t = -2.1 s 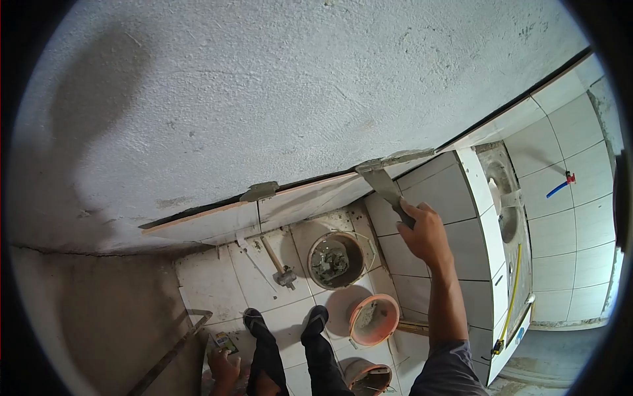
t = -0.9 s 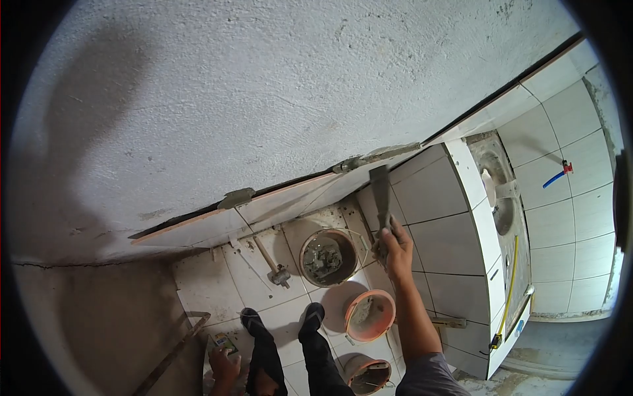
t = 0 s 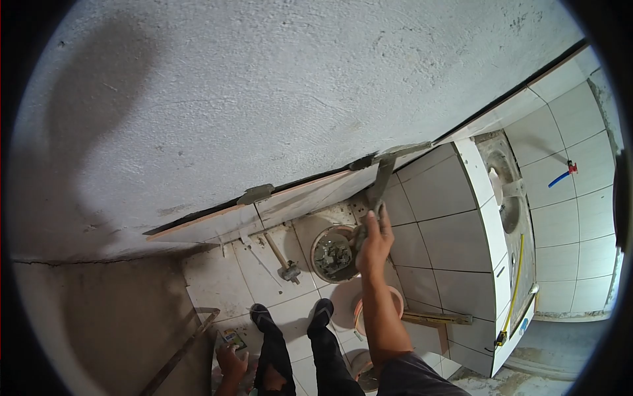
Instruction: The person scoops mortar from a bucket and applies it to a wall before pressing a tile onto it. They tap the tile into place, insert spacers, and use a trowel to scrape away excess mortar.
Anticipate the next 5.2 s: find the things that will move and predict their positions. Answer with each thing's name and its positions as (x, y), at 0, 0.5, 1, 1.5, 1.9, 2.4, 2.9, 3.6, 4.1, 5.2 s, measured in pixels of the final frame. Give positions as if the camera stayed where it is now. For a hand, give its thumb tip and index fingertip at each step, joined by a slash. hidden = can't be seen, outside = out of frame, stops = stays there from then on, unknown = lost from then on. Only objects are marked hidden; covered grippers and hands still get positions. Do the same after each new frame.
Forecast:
metal putty knife (scraper trowel): (380, 188) (355, 192) (375, 190) (370, 189) (396, 183) (337, 215) (343, 250) (324, 253) (331, 258) (259, 214)
left hand: (246, 355)/(236, 349) (250, 355)/(240, 349) (252, 352)/(242, 346) (253, 350)/(244, 344) (254, 349)/(244, 344) (250, 350)/(242, 344) (237, 330)/(226, 322) (260, 357)/(252, 352) (263, 354)/(254, 350) (219, 343)/(209, 337)
right hand: (368, 214)/(373, 202) (353, 221)/(349, 211) (367, 219)/(367, 205) (374, 224)/(381, 203) (397, 208)/(397, 195) (349, 241)/(338, 228) (345, 268)/(340, 259) (332, 256)/(333, 255) (342, 263)/(342, 260) (252, 247)/(260, 233)

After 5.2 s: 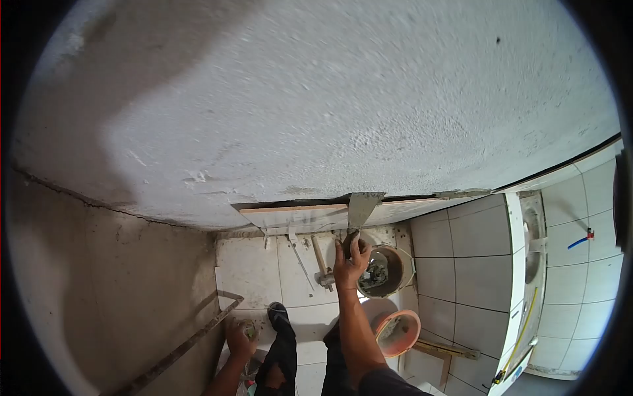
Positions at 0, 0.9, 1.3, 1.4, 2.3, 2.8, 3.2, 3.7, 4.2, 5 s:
metal putty knife (scraper trowel): (358, 216) (369, 226) (399, 222) (389, 220) (377, 218) (393, 280) (387, 274) (369, 259) (378, 274) (409, 208)
left hand: (257, 332)/(248, 324) (246, 334)/(235, 325) (246, 336)/(235, 327) (248, 338)/(236, 328) (252, 340)/(244, 333) (266, 341)/(257, 334) (295, 344)/(288, 338) (300, 343)/(292, 337) (298, 340)/(291, 334) (285, 347)/(274, 338)
right hand: (341, 244)/(356, 233) (372, 274)/(383, 247) (392, 258)/(394, 245) (372, 249)/(375, 236) (363, 248)/(379, 231) (391, 296)/(390, 295) (387, 278)/(388, 280) (374, 267)/(373, 266) (387, 286)/(385, 282) (393, 228)/(409, 219)

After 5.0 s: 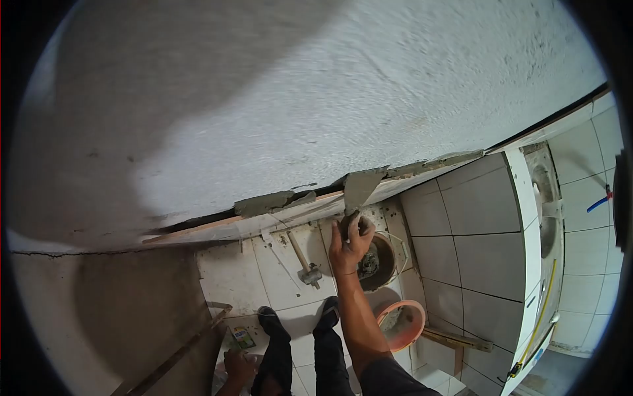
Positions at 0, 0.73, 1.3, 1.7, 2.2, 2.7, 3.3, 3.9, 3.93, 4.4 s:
metal putty knife (scraper trowel): (356, 196) (374, 221) (395, 237) (373, 215) (329, 228) (357, 248) (297, 240) (356, 268) (360, 272) (359, 267)
left hand: (257, 361)/(246, 352) (248, 364)/(238, 358) (245, 368)/(235, 362) (244, 366)/(234, 360) (236, 368)/(227, 362) (238, 370)/(229, 365) (240, 371)/(231, 365) (239, 371)/(231, 365) (240, 371)/(232, 364) (259, 366)/(250, 358)
right hand: (339, 226)/(356, 212) (347, 261)/(368, 242) (379, 281)/(385, 263) (365, 252)/(372, 238) (305, 272)/(317, 255) (342, 285)/(361, 263) (289, 283)/(298, 262) (349, 298)/(361, 284) (355, 299)/(365, 288) (365, 271)/(366, 270)

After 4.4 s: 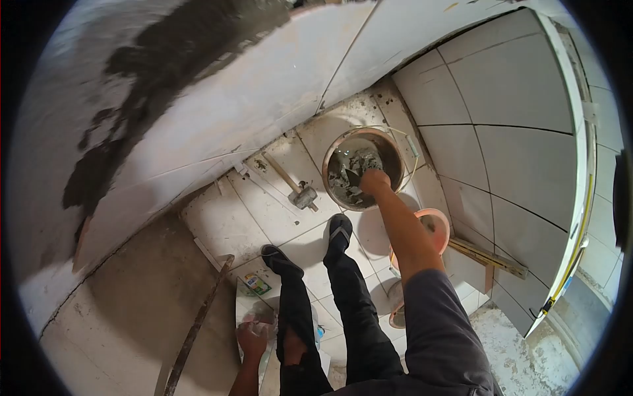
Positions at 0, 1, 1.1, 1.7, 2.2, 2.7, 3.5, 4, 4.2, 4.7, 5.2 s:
metal putty knife (scraper trowel): (355, 178) (364, 185) (369, 188) (361, 83) (353, 151) (243, 120) (166, 208) (394, 81) (295, 82) (150, 199) (246, 240)
left hand: (265, 330)/(253, 323) (272, 319)/(261, 313) (270, 319)/(259, 314) (260, 328)/(247, 322) (253, 337)/(242, 331) (251, 337)/(239, 333) (244, 343)/(235, 338) stops
right hand: (364, 183)/(366, 181) (384, 202)/(380, 193) (388, 211)/(383, 202) (339, 171)/(342, 128) (357, 223)/(374, 185) (259, 256)/(267, 189) (213, 282)/(199, 254) (387, 195)/(392, 134) (300, 210)/(306, 165) (168, 261)/(170, 231) (258, 305)/(264, 273)

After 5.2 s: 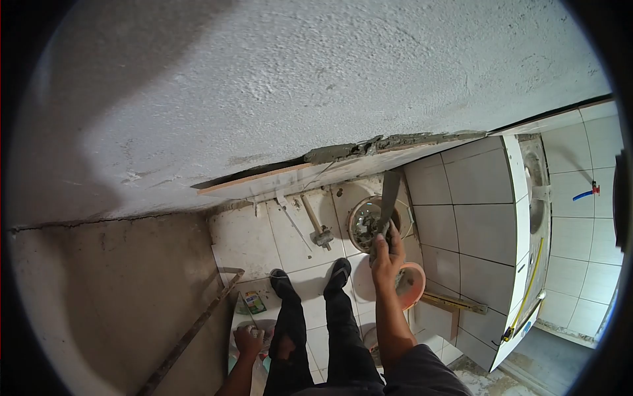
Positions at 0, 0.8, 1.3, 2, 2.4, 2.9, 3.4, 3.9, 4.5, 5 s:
metal putty knife (scraper trowel): (388, 203) (352, 179) (374, 232) (369, 226) (369, 228) (386, 233) (358, 178) (380, 194) (437, 162) (366, 172)
left hand: (262, 333)/(252, 329) (266, 329)/(256, 325) (266, 329)/(256, 325) (290, 324)/(283, 319) (295, 319)/(288, 315) (290, 319)/(279, 316) (275, 318)/(264, 313) (250, 331)/(240, 327) (248, 325)/(237, 319) (247, 328)/(236, 323)
right hand: (378, 235)/(386, 219) (341, 213)/(356, 197) (373, 253)/(373, 247) (372, 232)/(372, 231) (376, 236)/(375, 234) (401, 239)/(394, 235) (351, 211)/(361, 197) (389, 232)/(394, 211) (433, 183)/(435, 174) (356, 207)/(356, 196)

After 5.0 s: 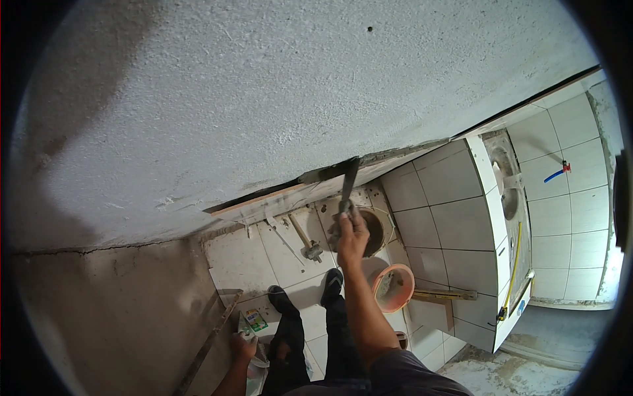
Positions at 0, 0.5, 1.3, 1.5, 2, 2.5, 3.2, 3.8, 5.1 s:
metal putty knife (scraper trowel): (348, 186) (365, 189) (397, 192) (396, 179) (366, 200) (379, 194) (373, 172) (414, 178) (368, 184)
left hand: (256, 339)/(245, 335) (252, 341)/(243, 338) (260, 340)/(250, 337) (260, 340)/(250, 337) (256, 339)/(247, 337) (257, 342)/(247, 338) (274, 341)/(265, 341) (281, 331)/(271, 329) (274, 336)/(264, 334)
right hand: (343, 215)/(342, 206) (357, 212)/(366, 201) (393, 210)/(394, 202) (396, 196)/(396, 189) (359, 228)/(368, 213) (381, 220)/(388, 204) (373, 184)/(368, 183) (412, 200)/(413, 194) (367, 216)/(377, 197)

